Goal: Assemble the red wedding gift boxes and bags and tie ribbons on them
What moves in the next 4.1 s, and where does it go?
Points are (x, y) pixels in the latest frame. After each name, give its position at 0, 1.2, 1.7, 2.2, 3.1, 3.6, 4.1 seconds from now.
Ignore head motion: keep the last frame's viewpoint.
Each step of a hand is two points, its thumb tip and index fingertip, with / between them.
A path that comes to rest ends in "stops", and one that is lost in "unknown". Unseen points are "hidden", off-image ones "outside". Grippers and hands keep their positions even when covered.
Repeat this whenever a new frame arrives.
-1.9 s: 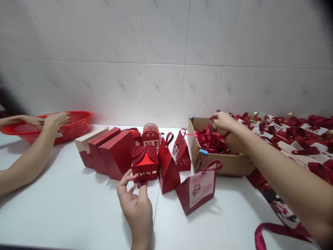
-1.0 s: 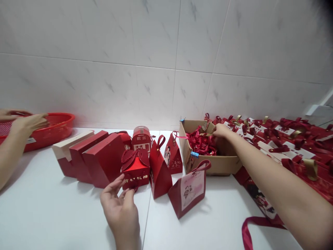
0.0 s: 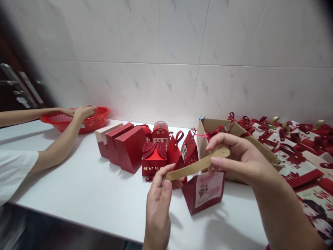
dark red strap handle: hidden hidden (227, 134) (196, 151) (161, 168) (155, 166) (176, 205)
left hand: (167, 178)/(173, 169) (161, 171)/(159, 176) (158, 170)/(156, 175) (179, 180)/(172, 173) (152, 170)/(148, 169) (142, 168)/(138, 169) (157, 191)/(155, 189)
right hand: (211, 161)/(210, 153) (232, 169)/(221, 168) (228, 137)/(227, 135) (211, 156)/(210, 148) (180, 173)/(172, 176) (182, 178)/(173, 181) (210, 151)/(199, 149)

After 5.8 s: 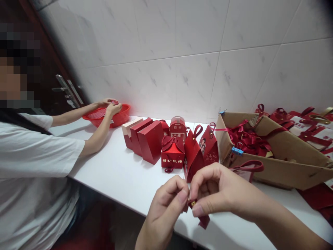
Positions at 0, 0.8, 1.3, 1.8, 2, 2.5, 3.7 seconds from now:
plain red gift box: (151, 142) (151, 142) (154, 140) (152, 189) (177, 205) (180, 204) (177, 205)
dark red strap handle: (202, 218) (198, 208) (210, 193) (198, 185) (208, 189) (200, 186) (196, 192)
left hand: (184, 189)/(187, 203) (187, 184)/(189, 199) (152, 137)/(141, 138) (137, 167)/(122, 162) (161, 176)/(153, 171) (169, 181)/(167, 181) (168, 196)/(167, 196)
right hand: (195, 220)/(191, 202) (190, 196)/(192, 201) (202, 193)/(202, 197) (202, 196)/(205, 201) (197, 198)/(198, 202) (191, 189)/(191, 196) (188, 192)/(185, 198)

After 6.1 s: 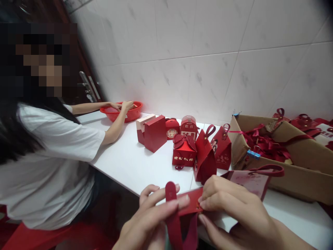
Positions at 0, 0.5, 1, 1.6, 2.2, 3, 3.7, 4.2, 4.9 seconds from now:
plain red gift box: (190, 206) (194, 202) (201, 216) (196, 204) (194, 205) (192, 215) (202, 209) (200, 206) (201, 203)
dark red strap handle: (177, 226) (184, 222) (186, 225) (185, 224) (183, 225) (185, 229) (183, 197) (186, 188) (189, 185)
right hand: (206, 211)/(201, 217) (207, 207)/(201, 213) (208, 205)/(202, 212) (206, 204)/(198, 211) (205, 205)/(196, 213) (204, 205)/(201, 207) (201, 191)/(196, 186) (204, 183)/(197, 182) (205, 178)/(199, 182)

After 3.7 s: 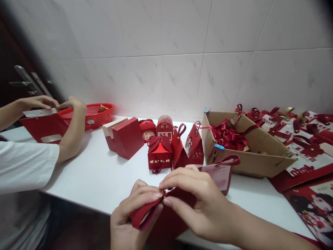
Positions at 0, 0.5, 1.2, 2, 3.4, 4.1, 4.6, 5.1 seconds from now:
plain red gift box: (169, 221) (168, 218) (168, 215) (171, 222) (283, 204) stops
plain red gift box: (127, 138) (127, 138) (127, 138) (127, 138) (127, 138) (131, 136) (131, 140) (135, 172)
dark red strap handle: (146, 214) (151, 203) (153, 198) (151, 197) (286, 166) stops
left hand: (162, 202)/(161, 199) (163, 195)/(159, 191) (160, 194)/(161, 187) (159, 198)/(161, 199) (146, 182)/(132, 169) (130, 136)/(114, 133) (125, 137)/(117, 131) (128, 170)/(119, 152)
right hand: (167, 201)/(161, 197) (170, 191)/(162, 193) (171, 186)/(164, 192) (172, 198)/(165, 185) (322, 228)/(297, 202) unknown

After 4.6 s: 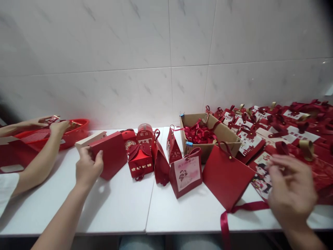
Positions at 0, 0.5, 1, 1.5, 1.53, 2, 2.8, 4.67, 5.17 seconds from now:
plain red gift box: (110, 155) (116, 184) (119, 181) (119, 180) (119, 180) (119, 180) (118, 182) hidden hidden
dark red strap handle: hidden hidden hidden hidden hidden hidden (224, 90) (160, 192) (191, 205)
left hand: (102, 153)/(93, 149) (106, 184)/(95, 168) (108, 182)/(98, 166) (109, 184)/(98, 166) (109, 184)/(98, 166) (109, 183)/(98, 166) (106, 183)/(98, 168) unknown
right hand: (269, 165)/(268, 157) (202, 117)/(204, 118) (194, 138)/(193, 131) (193, 137)/(194, 136) (194, 133)/(195, 133) (203, 120)/(203, 123) (212, 97)/(211, 98) (167, 191)/(160, 190) (173, 204)/(174, 198)

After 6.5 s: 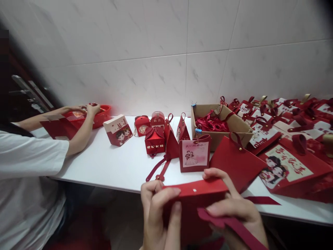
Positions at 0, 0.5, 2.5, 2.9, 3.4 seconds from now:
plain red gift box: (191, 210) (192, 178) (189, 166) stops
dark red strap handle: (232, 225) (222, 191) (230, 207) (229, 208) (227, 208)
left hand: (172, 200)/(178, 193) (182, 170)/(184, 167) unknown
right hand: (209, 223)/(209, 215) (196, 179)/(196, 175) (206, 217)/(208, 204) (208, 213)/(205, 211) (205, 212)/(202, 208)

